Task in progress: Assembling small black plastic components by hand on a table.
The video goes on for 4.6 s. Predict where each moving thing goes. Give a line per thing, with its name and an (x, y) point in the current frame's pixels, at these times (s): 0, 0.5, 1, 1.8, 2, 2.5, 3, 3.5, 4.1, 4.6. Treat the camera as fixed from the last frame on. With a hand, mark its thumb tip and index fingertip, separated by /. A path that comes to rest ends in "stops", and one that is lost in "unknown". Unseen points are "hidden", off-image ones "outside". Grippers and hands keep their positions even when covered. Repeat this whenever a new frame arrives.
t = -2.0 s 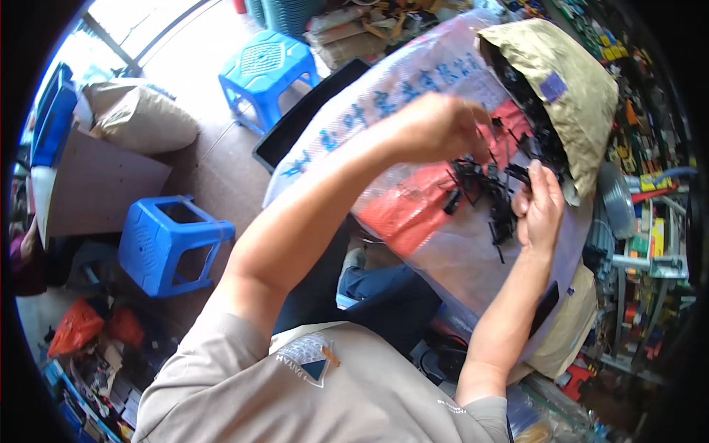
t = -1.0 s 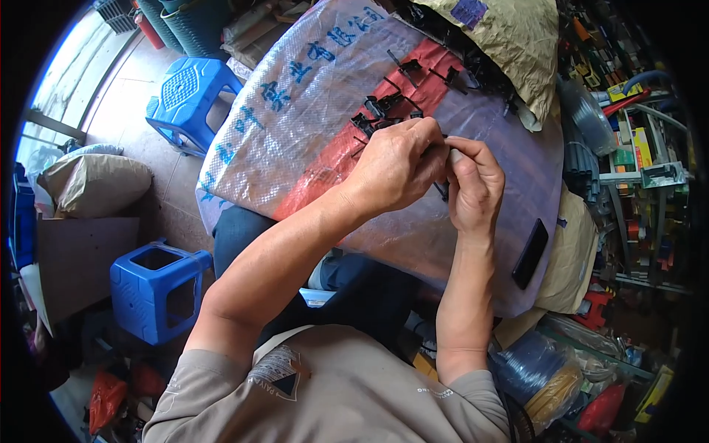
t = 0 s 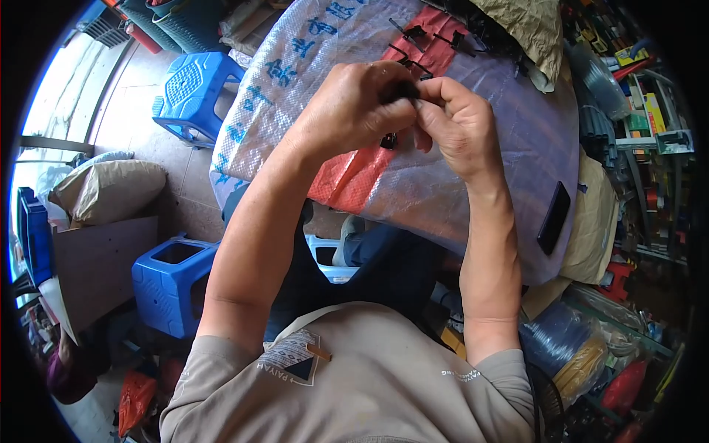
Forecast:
small black plastic part: (405, 91) (340, 76) hidden hidden hidden hidden hidden hidden hidden hidden
small black plastic part: (389, 141) (402, 134) (462, 127) (454, 130) (458, 134) (456, 181) (433, 123) hidden hidden hidden
left hand: (412, 107)/(413, 81) (354, 47)/(362, 59) (465, 142)/(456, 125) (448, 139)/(443, 134) (449, 120)/(448, 128) (442, 194)/(458, 172) (427, 98)/(446, 109) (420, 101)/(433, 95) (461, 146)/(464, 136) (459, 150)/(452, 147)
right hand: (416, 104)/(409, 100) (399, 137)/(412, 125) (476, 136)/(467, 124) (462, 139)/(455, 126) (459, 144)/(455, 134) (459, 193)/(454, 189) (479, 158)/(474, 136) (487, 160)/(487, 146) (479, 148)/(472, 133) (470, 153)/(466, 136)

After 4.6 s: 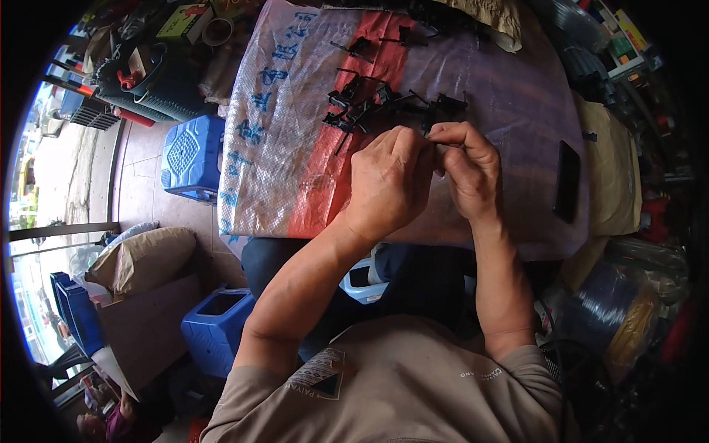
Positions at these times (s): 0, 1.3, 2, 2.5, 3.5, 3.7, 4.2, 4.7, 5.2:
small black plastic part: hidden (444, 134) (452, 139) (429, 139) (439, 173) (433, 165) (427, 156) (389, 126) hidden
small black plastic part: hidden hidden hidden hidden (443, 122) (443, 122) (443, 122) (445, 117) (466, 131)
left hand: (429, 152)/(420, 152) (387, 119)/(410, 120) (440, 153)/(428, 133) (429, 148)/(427, 143) (437, 191)/(435, 172) (430, 183)/(424, 167) (422, 167)/(429, 152) (385, 124)/(400, 122) (400, 120)/(395, 129)
right hand: (443, 150)/(434, 135) (442, 149)/(444, 133) (477, 145)/(469, 134) (445, 146)/(436, 131) (453, 182)/(449, 181) (444, 176)/(443, 174) (444, 161)/(436, 163) (444, 122)/(440, 96) (481, 126)/(472, 113)

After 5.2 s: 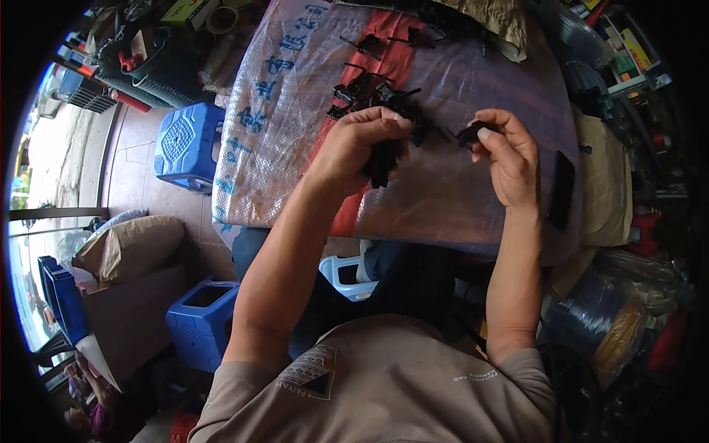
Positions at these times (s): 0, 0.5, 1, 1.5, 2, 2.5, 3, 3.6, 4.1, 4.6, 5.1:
small black plastic part: (470, 134) (433, 126) (423, 129) (439, 152) (422, 151) hidden hidden hidden hidden hidden hidden
small black plastic part: hidden hidden hidden hidden hidden (420, 130) (433, 147) (426, 137) (426, 138) (421, 124) (436, 156)
bunch of black plastic parts: (381, 162) hidden hidden hidden hidden (360, 155) hidden hidden hidden (381, 171) (333, 127)
left hand: (408, 117)/(401, 127) (428, 142)/(424, 126) (422, 137)/(419, 128) (433, 164)/(430, 148) (421, 164)/(417, 152) (380, 110)/(387, 110) (425, 164)/(428, 143) (420, 150)/(419, 144) (419, 147)/(416, 142) (410, 133)/(411, 132) (427, 173)/(429, 145)
right hand: (484, 130)/(476, 117) (454, 135)/(443, 120) (437, 135)/(428, 121) (447, 161)/(442, 156) (431, 161)/(423, 156) (441, 142)/(443, 140) (444, 152)/(441, 136) (438, 144)/(432, 132) (437, 144)/(432, 134) (446, 152)/(441, 133) (442, 165)/(441, 167)

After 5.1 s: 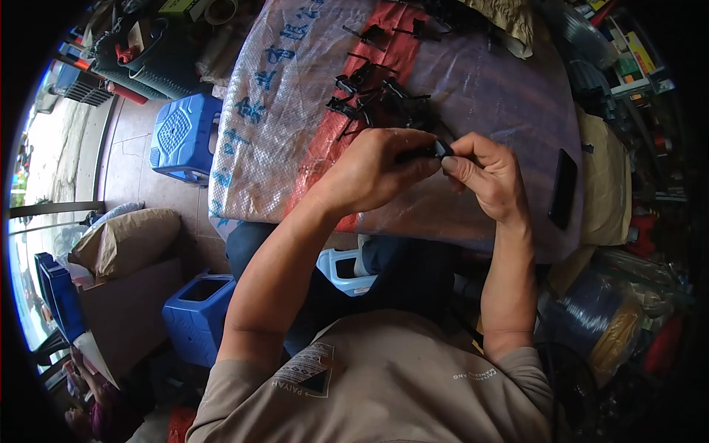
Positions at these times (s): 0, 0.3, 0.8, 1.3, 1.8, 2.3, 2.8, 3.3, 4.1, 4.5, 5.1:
bunch of black plastic parts: (336, 117) (305, 91) (258, 54) hidden hidden hidden hidden hidden hidden hidden hidden
small black plastic part: hidden hidden (427, 124) (428, 123) (438, 133) (398, 153) (447, 115) (432, 115) (444, 126) (453, 156) (449, 171)
left hand: (433, 167)/(434, 139) (430, 175)/(427, 159) (263, 43)/(266, 27) (263, 55)/(246, 48) (398, 124)/(401, 96) (383, 99)/(385, 90) (421, 134)/(420, 95) (424, 120)/(419, 104) (432, 126)/(429, 129) (447, 171)/(449, 148) (442, 186)/(447, 158)
right hand: (448, 159)/(446, 161) (443, 166)/(442, 168) (441, 120)/(431, 100) (438, 124)/(431, 111) (463, 100)/(451, 98) (403, 159)/(395, 138) (466, 102)/(466, 111) (447, 109)/(438, 111) (451, 135)/(444, 122) (463, 161)/(459, 163) (459, 180)/(455, 179)

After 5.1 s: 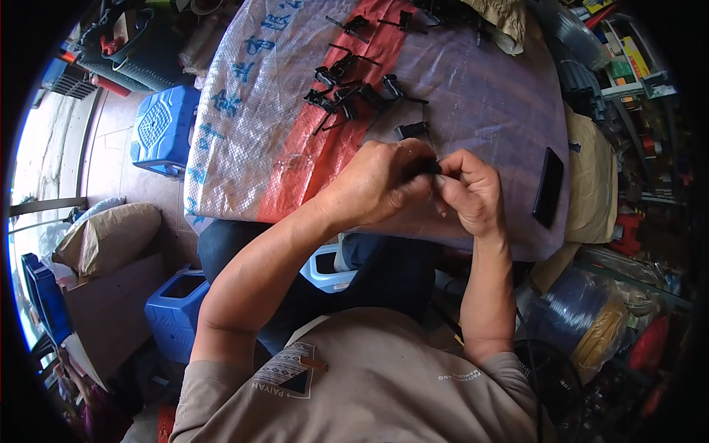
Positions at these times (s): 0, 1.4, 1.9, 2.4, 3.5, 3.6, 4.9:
small black plastic part: (413, 131) (418, 122) (422, 131) (426, 148) hidden hidden hidden
small black plastic part: (393, 86) (393, 86) (393, 86) (393, 86) (428, 109) (426, 111) (420, 131)
left hand: (422, 183)/(429, 154) (417, 134)/(412, 125) (412, 123)/(412, 132) (420, 166)/(424, 136) (416, 115)/(395, 109) (419, 120)/(398, 111) (408, 128)/(410, 128)
right hand: (440, 178)/(436, 176) (435, 131)/(427, 115) (430, 139)/(423, 125) (437, 155)/(435, 158) (454, 111)/(443, 95) (452, 113)/(441, 97) (433, 139)/(424, 126)

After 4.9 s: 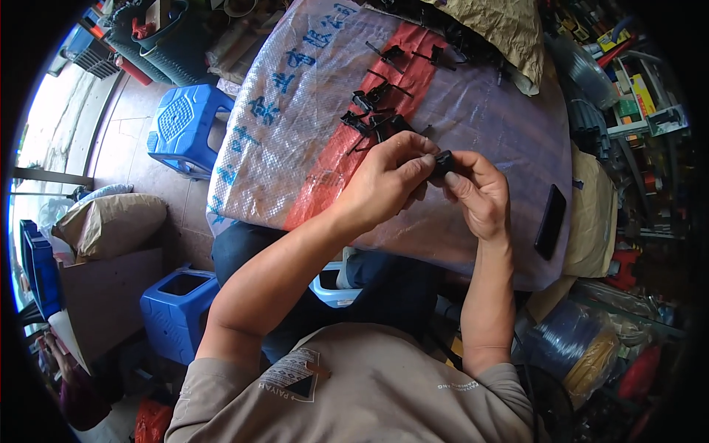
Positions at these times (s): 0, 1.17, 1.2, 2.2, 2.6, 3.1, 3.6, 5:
small black plastic part: (388, 124) (388, 124) (388, 123) (438, 139) (439, 146) (436, 175) hidden hidden
small black plastic part: hidden hidden hidden (374, 120) (374, 120) (374, 120) hidden (437, 151)
left hand: (434, 159)/(434, 159) (345, 85)/(360, 93) (344, 85)/(357, 93) (439, 149)/(436, 150) (434, 147)/(429, 153) (432, 189)/(434, 166) (346, 92)/(365, 87) (433, 160)/(426, 158)
right hand: (454, 171)/(447, 158) (400, 127)/(403, 104) (400, 127)/(403, 103) (452, 145)/(444, 135) (451, 152)/(442, 138) (449, 181)/(442, 179) (402, 114)/(399, 105) (451, 153)/(445, 143)

